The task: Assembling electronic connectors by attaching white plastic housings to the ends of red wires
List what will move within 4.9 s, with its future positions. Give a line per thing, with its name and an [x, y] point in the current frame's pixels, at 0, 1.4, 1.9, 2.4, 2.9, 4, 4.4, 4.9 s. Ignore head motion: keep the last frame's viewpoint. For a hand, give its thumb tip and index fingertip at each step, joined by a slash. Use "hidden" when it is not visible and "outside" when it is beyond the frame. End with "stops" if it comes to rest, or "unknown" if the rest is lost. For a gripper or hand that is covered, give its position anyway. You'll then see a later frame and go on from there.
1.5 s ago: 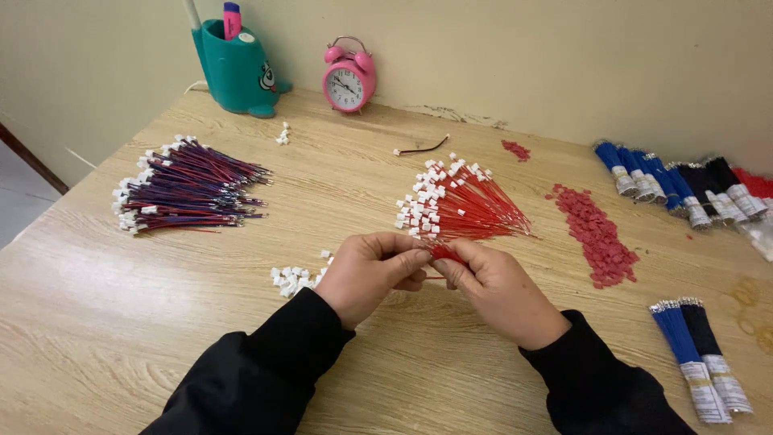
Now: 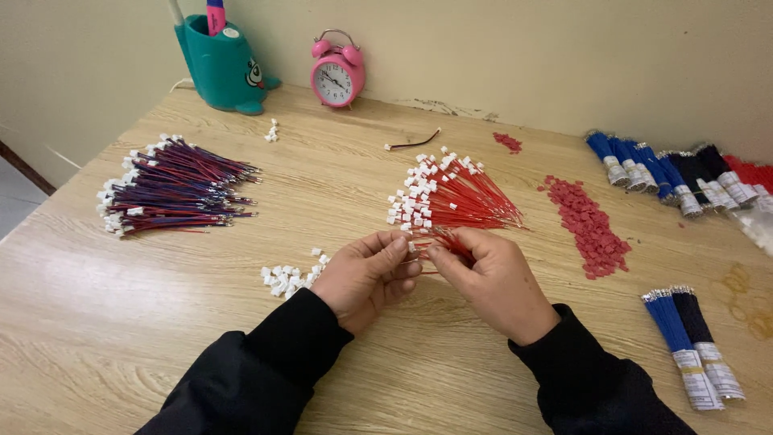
bunch of red wires: [453, 245] [505, 197] [464, 234] [450, 246] [454, 242] [449, 249] [450, 250] [457, 234]
left hand: [404, 241]/[410, 242] [320, 240]/[327, 221] [313, 248]/[319, 245] [421, 252]/[423, 246] [417, 247]/[424, 248] [402, 238]/[412, 250] [410, 240]/[416, 254] [421, 244]/[419, 254]
right hand: [431, 248]/[429, 255] [489, 203]/[479, 215] [445, 236]/[445, 249] [428, 249]/[429, 262] [429, 248]/[427, 250] [432, 258]/[429, 261] [436, 262]/[438, 264] [441, 242]/[436, 251]

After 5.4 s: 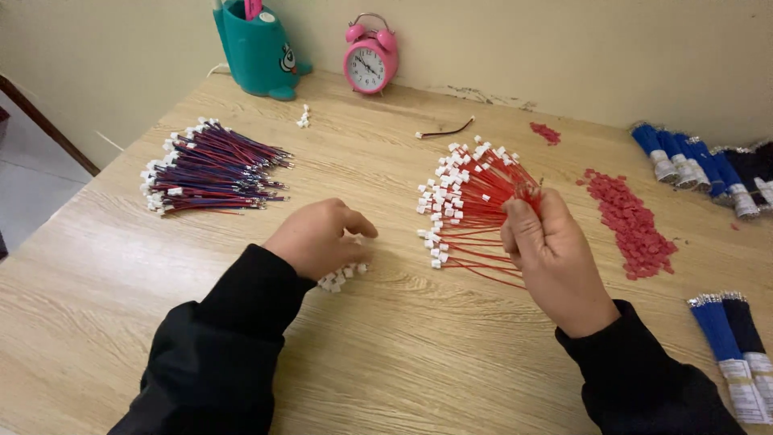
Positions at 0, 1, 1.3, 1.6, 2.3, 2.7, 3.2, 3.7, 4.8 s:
bunch of red wires: [528, 199] [481, 239] [481, 239] [487, 238] [489, 239] [488, 239] [481, 245] [489, 228] [502, 259]
left hand: [368, 251]/[369, 231] [447, 247]/[446, 235] [442, 236]/[442, 231] [447, 242]/[451, 233] [444, 246]/[449, 225] [442, 247]/[447, 235] [443, 243]/[449, 234] [443, 240]/[448, 234] [354, 237]/[357, 229]
right hand: [515, 201]/[505, 221] [464, 243]/[459, 250] [468, 245]/[465, 251] [466, 244]/[462, 241] [466, 251]/[464, 247] [467, 251]/[469, 250] [466, 251]/[470, 247] [482, 220]/[474, 237] [490, 262]/[477, 265]

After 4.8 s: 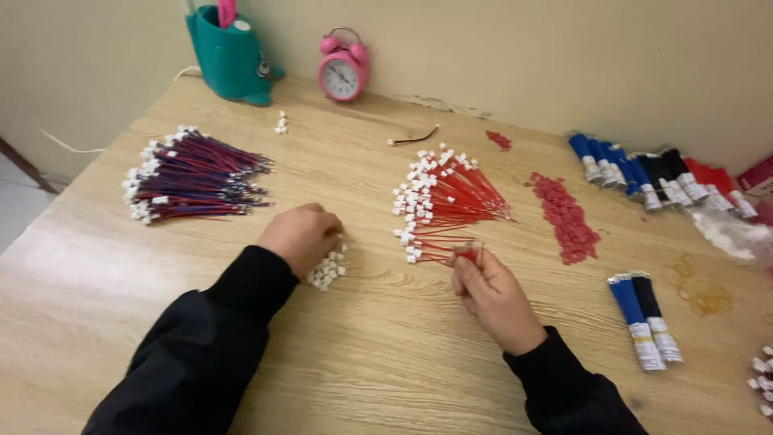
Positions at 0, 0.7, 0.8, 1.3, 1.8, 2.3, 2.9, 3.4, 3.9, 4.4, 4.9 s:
bunch of red wires: [469, 255] [457, 247] [457, 248] [466, 247] [471, 246] [471, 248] [471, 250] [461, 254] [516, 215] [470, 238] [459, 251]
left hand: [337, 238]/[340, 230] [440, 249]/[437, 245] [436, 249]/[435, 247] [436, 250]/[435, 250] [433, 253]/[436, 251] [426, 251]/[431, 242] [430, 255]/[434, 244] [435, 253]/[439, 244] [377, 244]/[380, 222] [395, 231]/[398, 218] [431, 250]/[431, 245]
right hand: [459, 258]/[448, 260] [455, 251]/[445, 254] [452, 250]/[441, 253] [450, 249]/[443, 244] [450, 249]/[446, 248] [452, 256]/[450, 250] [452, 254]/[447, 251] [446, 252]/[444, 248] [513, 215]/[499, 214] [460, 242]/[452, 249] [448, 249]/[443, 255]

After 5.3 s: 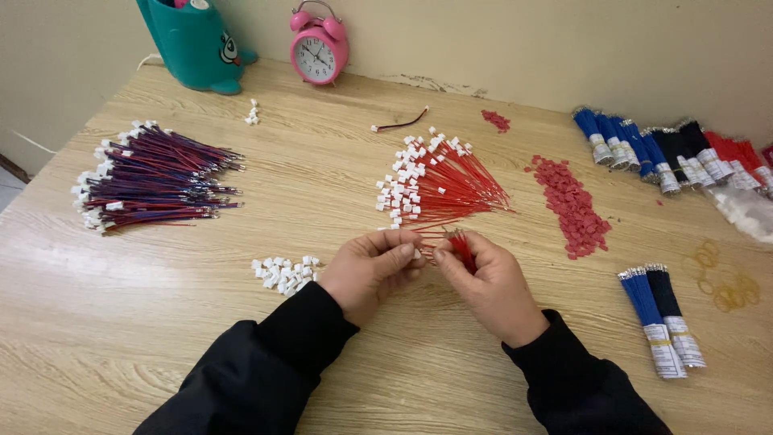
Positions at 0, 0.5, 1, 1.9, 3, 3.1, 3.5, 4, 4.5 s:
bunch of red wires: [460, 249] [460, 252] [451, 262] [451, 257] [518, 218] [501, 221] [470, 232] [454, 242] [442, 252]
left hand: [412, 247]/[417, 240] [410, 243]/[413, 234] [416, 245]/[414, 239] [416, 241]/[421, 233] [385, 243]/[400, 230] [325, 247]/[337, 228] [324, 256]/[325, 249] [382, 238]/[385, 228] [422, 253]/[420, 245]
right hand: [437, 253]/[435, 249] [435, 256]/[435, 256] [434, 265]/[435, 262] [436, 259]/[436, 253] [507, 218]/[492, 212] [489, 224]/[484, 221] [464, 234]/[456, 236] [445, 247]/[440, 256] [434, 255]/[432, 256]

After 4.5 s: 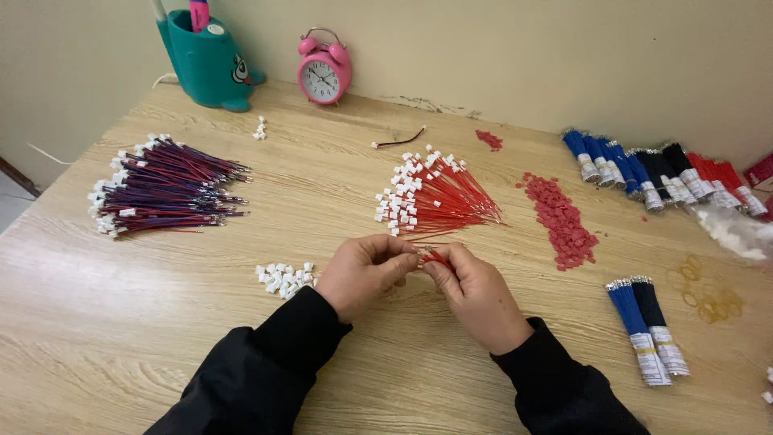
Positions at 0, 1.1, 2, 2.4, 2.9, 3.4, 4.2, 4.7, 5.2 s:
bunch of red wires: [435, 259] [448, 258] [440, 268] [456, 245] [464, 236] [443, 253] [444, 258] [441, 261] [439, 264]
left hand: [417, 261]/[415, 254] [408, 248]/[415, 253] [416, 260]/[418, 258] [326, 240]/[322, 226] [317, 264]/[296, 259] [342, 258]/[339, 244] [412, 265]/[413, 258] stops
right hand: [428, 261]/[426, 263] [429, 263]/[424, 264] [426, 268]/[426, 272] [447, 241]/[438, 245] [457, 240]/[448, 246] [435, 257]/[429, 269] [427, 263]/[422, 261] [423, 266]/[419, 261] [426, 270]/[428, 267]

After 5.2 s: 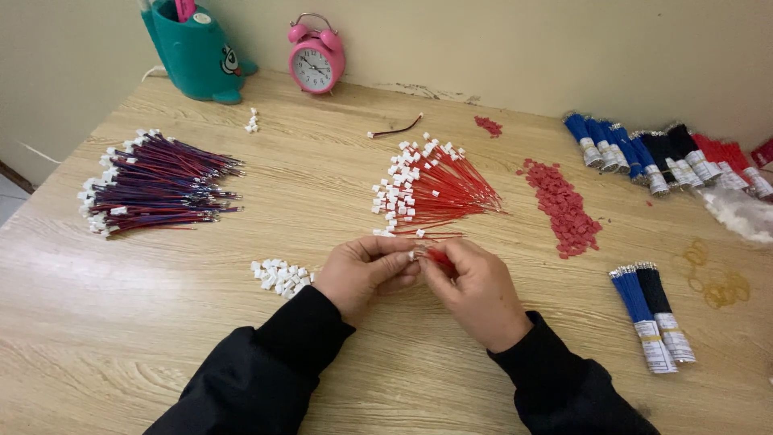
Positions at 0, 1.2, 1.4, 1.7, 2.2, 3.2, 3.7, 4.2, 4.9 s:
bunch of red wires: [438, 256] [447, 242] [441, 256] [439, 259] [436, 249] [449, 252] [443, 257] [451, 247] [462, 233]
pile of white plastic housings: [281, 275] [281, 275] [281, 275] [281, 275] [281, 275] [281, 275] [281, 275] [281, 275] [261, 288]
left hand: [408, 258]/[412, 246] [347, 260]/[344, 252] [395, 264]/[400, 252] [418, 263]/[417, 251] [410, 257]/[410, 252] [412, 266]/[407, 235] [412, 269]/[410, 242] [409, 255]/[410, 234] [286, 306]/[284, 254]
right hand: [425, 262]/[428, 260] [439, 244]/[436, 245] [418, 256]/[412, 256] [422, 266]/[416, 264] [423, 251]/[419, 273] [425, 260]/[423, 261] [428, 264]/[431, 263] [439, 243]/[434, 247] [449, 238]/[447, 247]

